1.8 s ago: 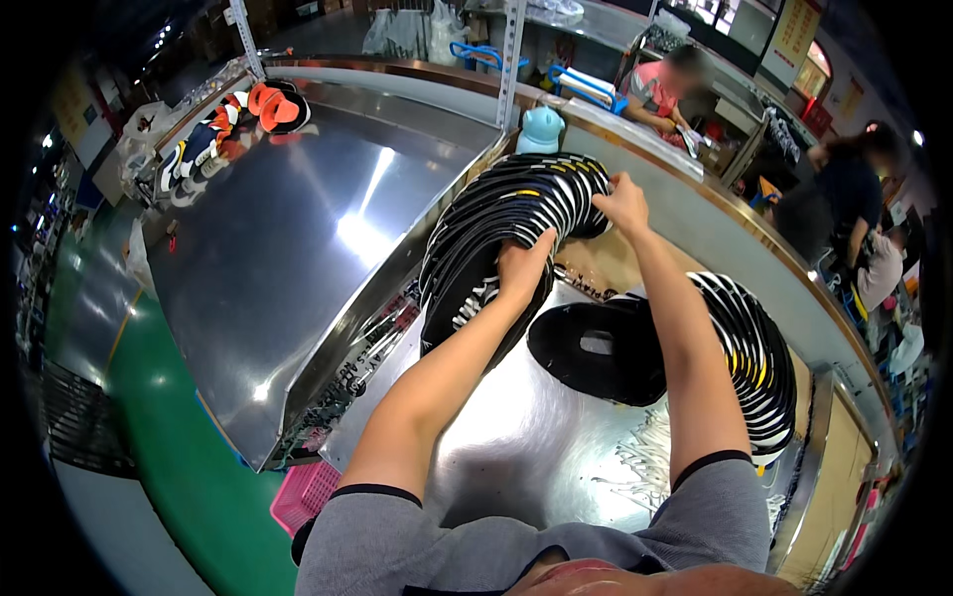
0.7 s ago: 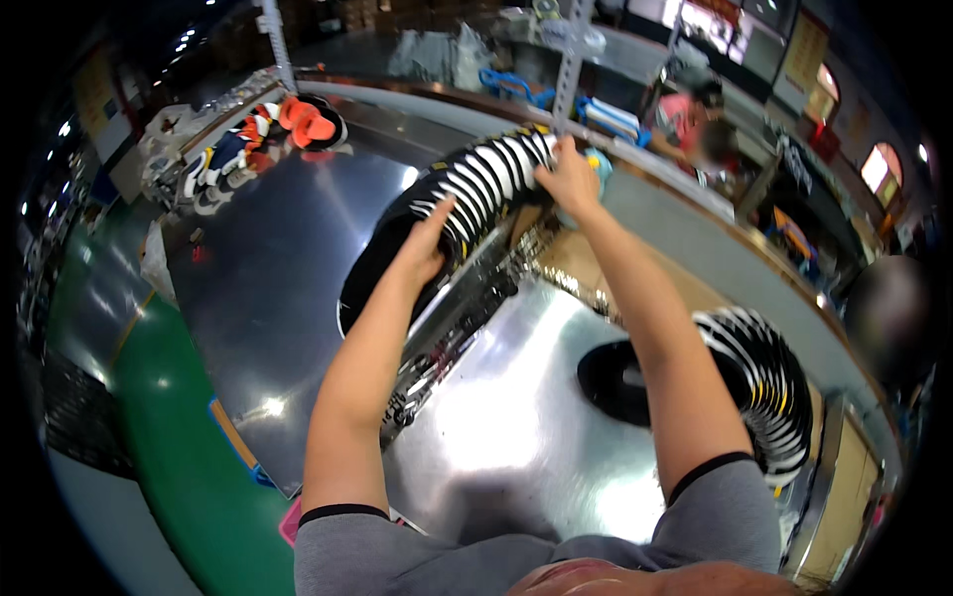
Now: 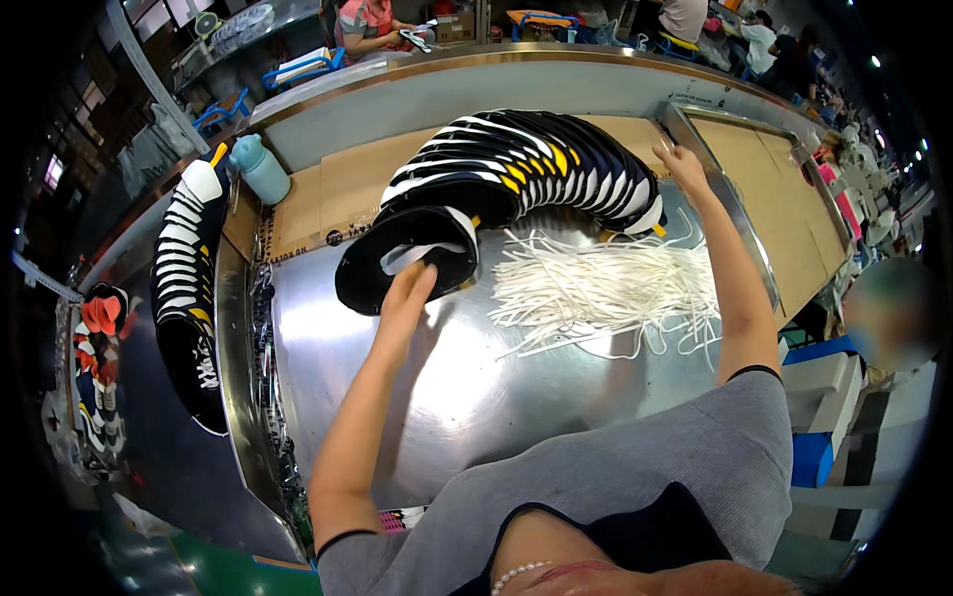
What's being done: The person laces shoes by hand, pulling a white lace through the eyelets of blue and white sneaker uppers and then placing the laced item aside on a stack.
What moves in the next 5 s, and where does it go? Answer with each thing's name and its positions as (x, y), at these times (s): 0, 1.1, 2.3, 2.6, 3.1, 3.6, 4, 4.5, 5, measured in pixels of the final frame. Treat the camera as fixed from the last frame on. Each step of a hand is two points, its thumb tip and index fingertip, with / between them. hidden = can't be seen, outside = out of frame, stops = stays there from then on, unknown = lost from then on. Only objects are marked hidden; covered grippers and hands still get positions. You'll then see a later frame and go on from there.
stack of unlaced sneaker uppers: (521, 164) (420, 236) (488, 315) stops
blue and white sneaker upper: (407, 259) (357, 364) (470, 391) (468, 398) (470, 392) (470, 398) (474, 405) (490, 444) (467, 397)
white shoelace: hidden hidden (780, 395) (582, 417) (545, 389) (540, 414) (558, 439) (560, 456) (534, 445)
small metal lacing hook tool: hidden hidden hidden (580, 374) (575, 400) (561, 410) (581, 419) hidden hidden
left hand: (429, 270)/(426, 266) (417, 279)/(402, 265) (399, 438)/(412, 417) (477, 435)/(468, 418) (522, 405)/(538, 397) (531, 411)/(528, 400) (531, 417)/(530, 407) (534, 445)/(517, 428) (513, 426)/(502, 408)
right hand: (655, 143)/(667, 144) (484, 166)/(489, 157) (912, 361)/(918, 336) (556, 381)/(549, 378) (551, 404)/(555, 385) (538, 416)/(552, 399) (557, 423)/(560, 418) (535, 421)/(534, 413) (547, 392)/(547, 364)

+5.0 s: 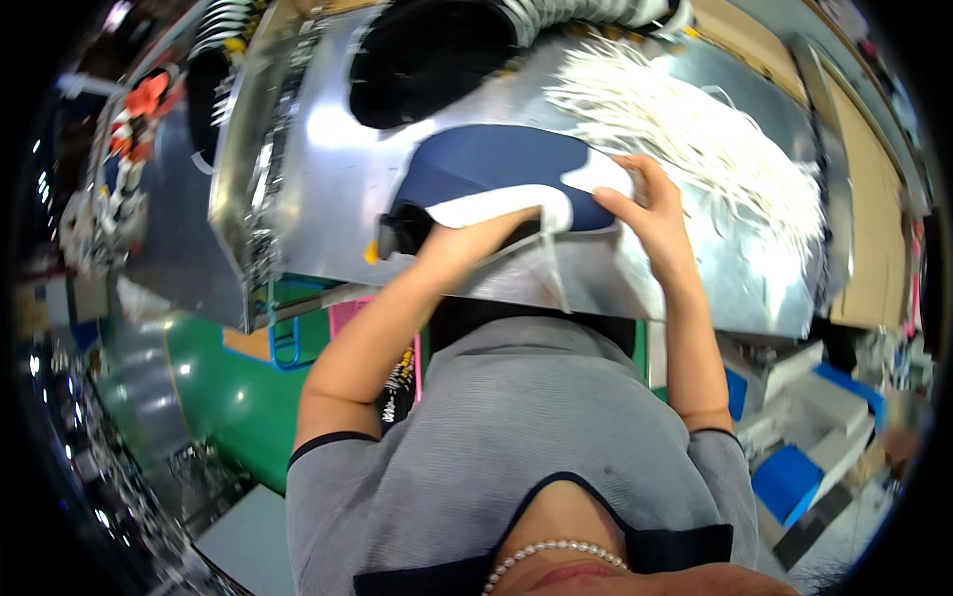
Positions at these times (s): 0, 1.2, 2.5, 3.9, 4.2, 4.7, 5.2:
blue and white sneaker upper: (499, 186) (564, 83) (542, 192) (548, 197) (563, 191) (554, 176) (530, 194)
white shoelace: (551, 253) (577, 158) (597, 223) (592, 212) (609, 240) (588, 277) (557, 285)
small metal lacing hook tool: hidden (612, 205) (626, 217) (624, 263) (642, 238) (670, 197) (641, 215)
left hand: (538, 212)/(534, 190) (557, 157)/(568, 132) (556, 238)/(553, 214) (545, 236)/(569, 225) (554, 253)/(581, 240) (568, 215)/(567, 208) (562, 233)/(548, 241)
right hand: (595, 194)/(608, 168) (579, 203)/(575, 186) (597, 220)/(599, 209) (608, 274)/(622, 253) (655, 178)/(643, 178) (622, 205)/(642, 172) (600, 219)/(618, 192)

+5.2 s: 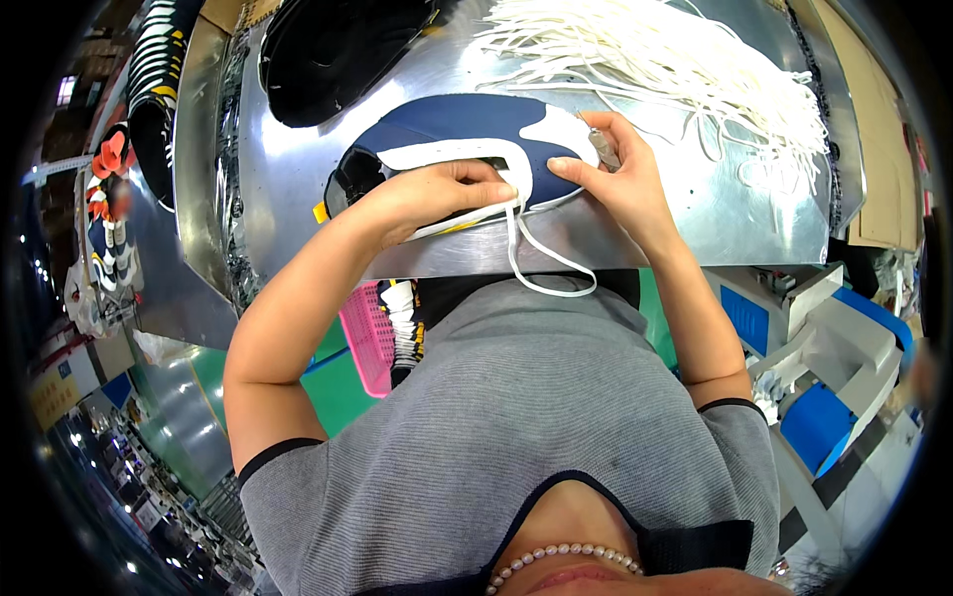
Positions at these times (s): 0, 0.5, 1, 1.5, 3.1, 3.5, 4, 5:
blue and white sneaker upper: (469, 156) (469, 163) (517, 153) (560, 151) (517, 158) (528, 163) (511, 164) (515, 181)
white shoelace: (524, 246) (530, 239) (364, 170) (592, 178) (574, 217) (569, 207) (554, 201) (541, 186)
small metal lacing hook tool: (602, 148) (597, 153) (661, 157) (688, 158) (574, 168) hidden hidden (558, 227)
left hand: (515, 188)/(505, 199) (491, 166)/(489, 163) (182, 222)/(180, 225) (549, 130)/(547, 119) (543, 167)/(536, 168) (540, 171)/(531, 197) (520, 178)/(514, 165) (515, 218)/(496, 198)
right hand: (551, 164)/(571, 126) (553, 163)/(567, 141) (626, 153)/(630, 139) (650, 152)/(640, 126) (569, 167)/(581, 160) (590, 160)/(594, 150) (559, 123)/(565, 117) (564, 237)/(568, 213)

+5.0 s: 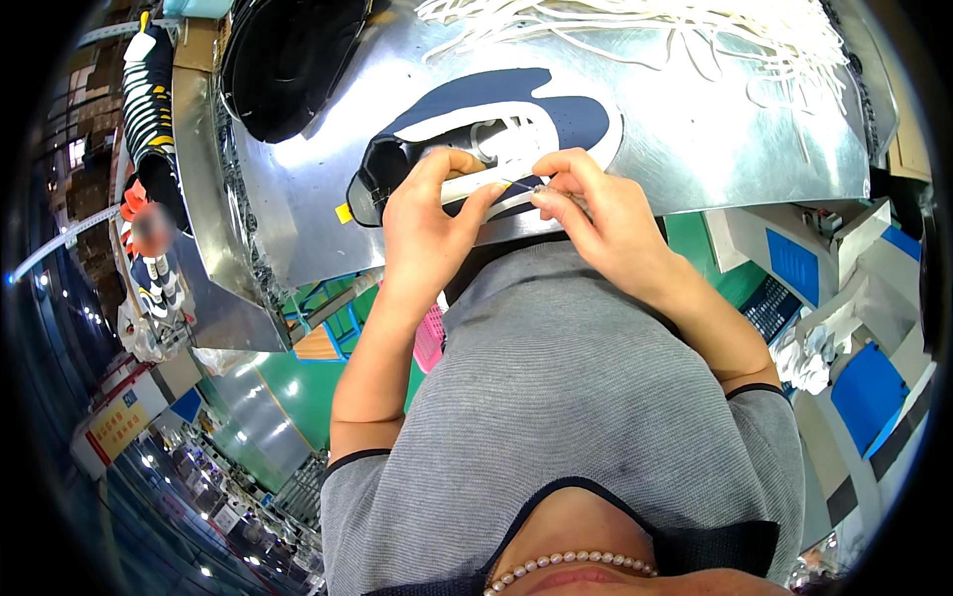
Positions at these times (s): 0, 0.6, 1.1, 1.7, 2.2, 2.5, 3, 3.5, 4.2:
blue and white sneaker upper: (484, 146) (489, 139) (472, 144) (482, 141) (483, 146) (486, 146) (486, 156) (483, 154) (477, 168)
white shoelace: (514, 146) (516, 140) (527, 199) (518, 144) (525, 151) (524, 149) (546, 185) (552, 218) (534, 195)
small metal lacing hook tool: (533, 188) (518, 174) (521, 157) (550, 187) (558, 213) (538, 197) (617, 187) (536, 169) (523, 127)
left hand: (492, 185)/(467, 168) (510, 192)/(498, 175) (500, 206)/(485, 187) (500, 191)/(481, 172) (508, 191)/(487, 170) (501, 194)/(484, 176) (516, 211)/(499, 199) (520, 227)/(504, 217) (492, 169)/(457, 140)
right hand: (540, 198)/(542, 170) (513, 190)/(532, 166) (518, 180)/(512, 165) (527, 196)/(510, 164) (535, 230)/(523, 177) (543, 201)/(554, 193) (580, 208)/(588, 190) (515, 189)/(502, 171) (496, 146)/(501, 116)

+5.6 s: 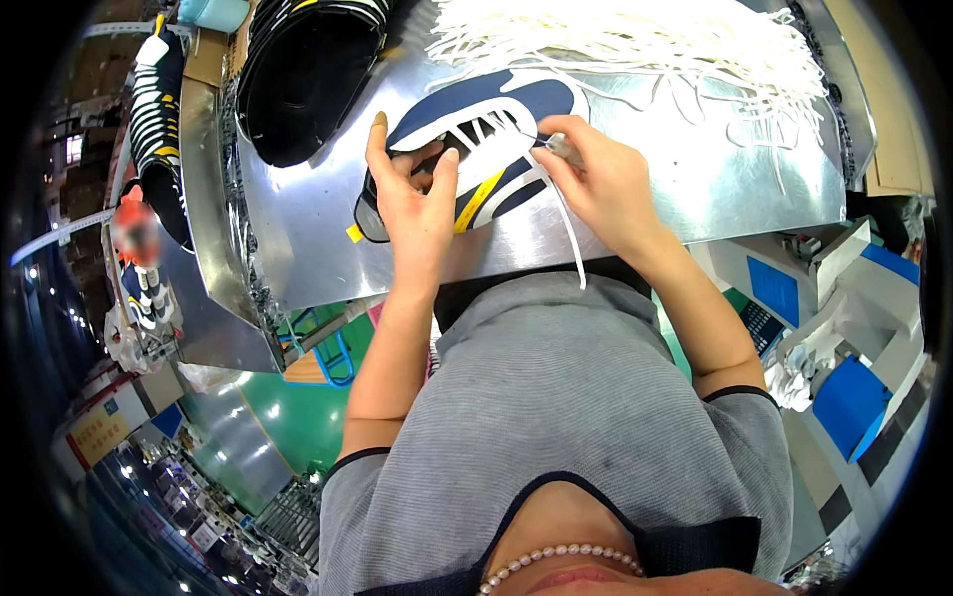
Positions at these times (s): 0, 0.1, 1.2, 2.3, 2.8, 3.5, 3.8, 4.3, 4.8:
blue and white sneaker upper: (474, 152) (472, 149) (460, 123) (464, 140) (461, 145) (475, 141) (469, 161) (455, 158) (470, 172)
white shoelace: (514, 149) (514, 149) (515, 129) (515, 141) (508, 142) (516, 129) (514, 152) (523, 201) (526, 234)
small metal lacing hook tool: (554, 145) (547, 143) (554, 160) (565, 135) (546, 130) (546, 183) (524, 178) stops
left hand: (448, 158)/(389, 120) (448, 152)/(382, 119) (491, 170)/(478, 153) (478, 174)/(476, 156) (499, 188)/(484, 158) (508, 177)/(477, 169) (513, 204)/(498, 195) (487, 210)/(483, 197) (497, 219)/(494, 207)
right hand: (539, 156)/(549, 138) (532, 149)/(540, 128) (536, 165)/(539, 157) (527, 148)/(521, 129) (507, 137)/(512, 124) (539, 187)/(549, 184) (516, 178)/(534, 170) (557, 185)/(526, 155) (510, 196)/(501, 181)

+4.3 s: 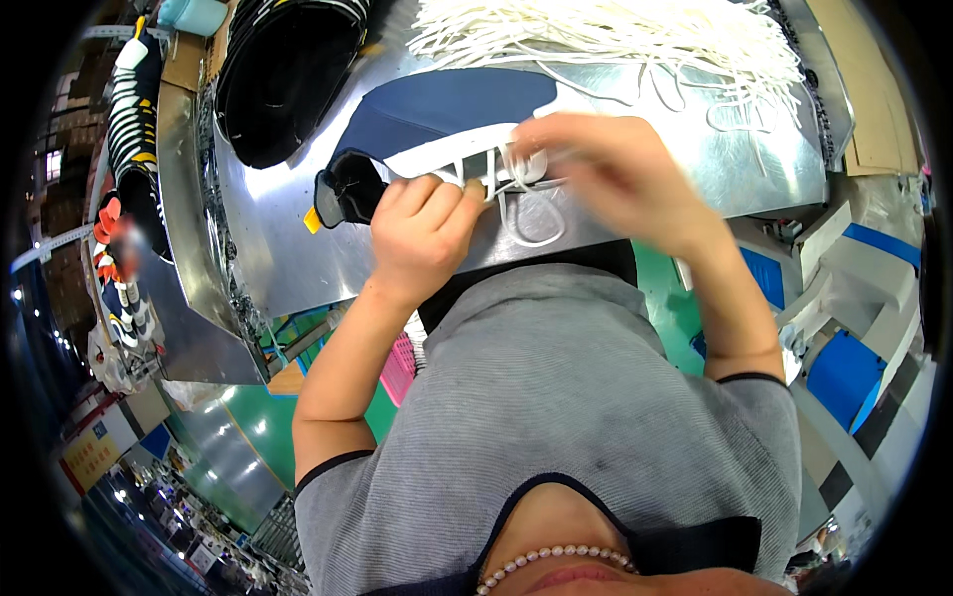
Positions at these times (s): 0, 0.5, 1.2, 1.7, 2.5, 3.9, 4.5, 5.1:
blue and white sneaker upper: (444, 149) (458, 164) (486, 166) (476, 177) (476, 177) (471, 152) (488, 156) (489, 135)
white shoelace: (514, 191) (517, 224) (564, 146) (507, 192) (513, 192) (496, 152) (499, 154) (510, 135)
small metal lacing hook tool: (510, 168) (508, 167) (517, 149) (523, 135) (527, 163) hidden (530, 203) (593, 174)
left hand: (476, 202)/(473, 188) (486, 211)/(484, 198) (491, 215)/(488, 195) (504, 164)/(452, 126) (490, 174)/(468, 134) (472, 173)/(424, 94) (465, 143)/(442, 110) (471, 176)/(442, 128)
right hand: (552, 170)/(522, 139) (499, 187)/(489, 172) outside (497, 145)/(493, 130) (526, 170)/(534, 161) (530, 130)/(525, 111) (499, 198)/(501, 191) (557, 174)/(552, 171)

